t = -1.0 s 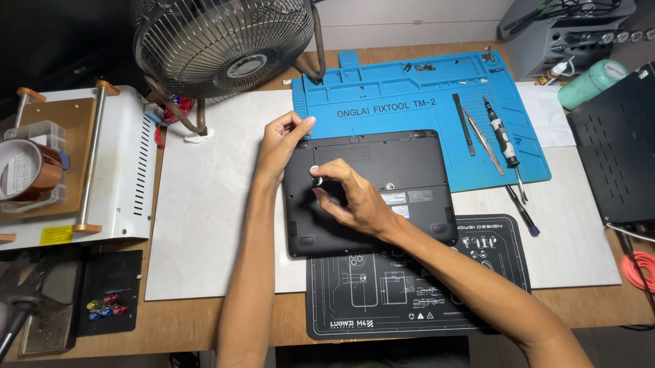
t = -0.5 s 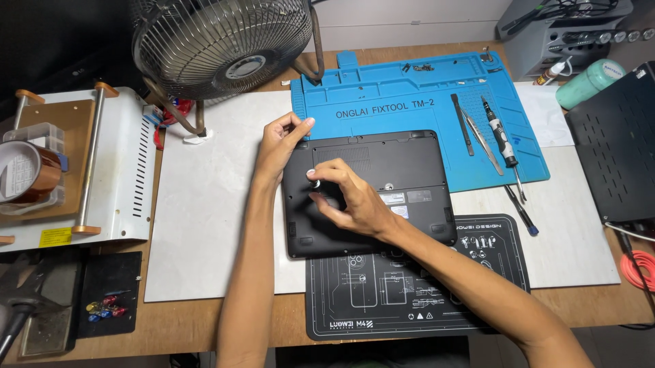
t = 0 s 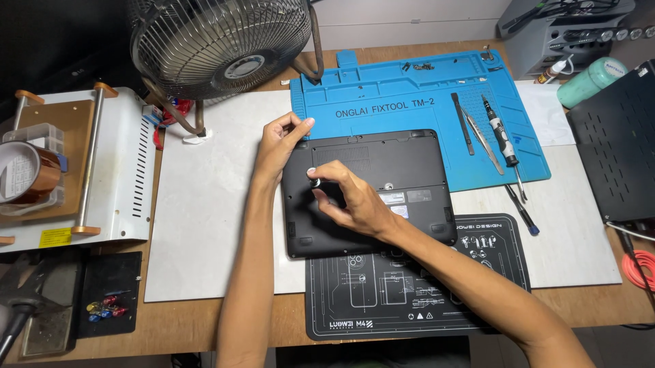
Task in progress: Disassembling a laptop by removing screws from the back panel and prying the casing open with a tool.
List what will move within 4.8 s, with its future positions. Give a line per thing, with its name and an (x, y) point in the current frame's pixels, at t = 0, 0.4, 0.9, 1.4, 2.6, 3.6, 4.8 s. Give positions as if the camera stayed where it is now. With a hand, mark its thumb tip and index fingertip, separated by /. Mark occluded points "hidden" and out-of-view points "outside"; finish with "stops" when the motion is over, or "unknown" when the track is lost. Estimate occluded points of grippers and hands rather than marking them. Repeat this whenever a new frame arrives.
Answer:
black precision screwdriver: (315, 183) (316, 182) (315, 186) (314, 184) (363, 140) (411, 155) (410, 162)
left hand: (312, 120)/(306, 133) (314, 120)/(307, 133) (314, 120)/(308, 134) (315, 121)/(311, 134) (328, 150)/(328, 144) (320, 130)/(320, 132) (358, 115)/(352, 114)
right hand: (315, 194)/(310, 175) (315, 194)/(310, 175) (314, 195)/(310, 176) (316, 194)/(310, 174) (359, 142)/(369, 133) (406, 163)/(436, 134) (402, 170)/(429, 147)

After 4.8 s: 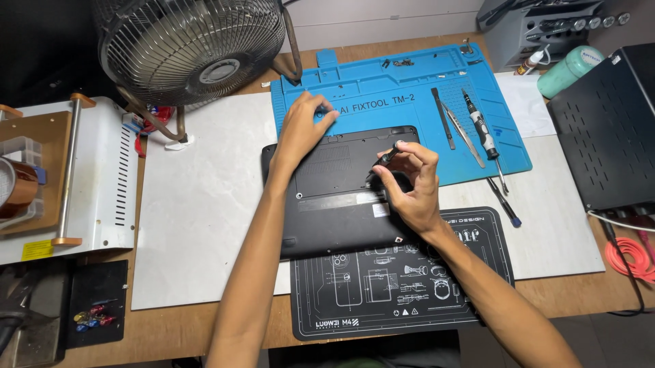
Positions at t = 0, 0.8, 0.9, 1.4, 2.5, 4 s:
black precision screwdriver: (384, 160) (382, 164) (382, 164) (387, 158) (380, 167) (379, 174)
left hand: (336, 115)/(330, 114) (333, 126)/(329, 129) stops
right hand: (377, 168)/(401, 144) (373, 173)/(395, 154) (373, 172)/(395, 154) (378, 166)/(403, 144) (375, 179)/(389, 158) (371, 183)/(383, 166)

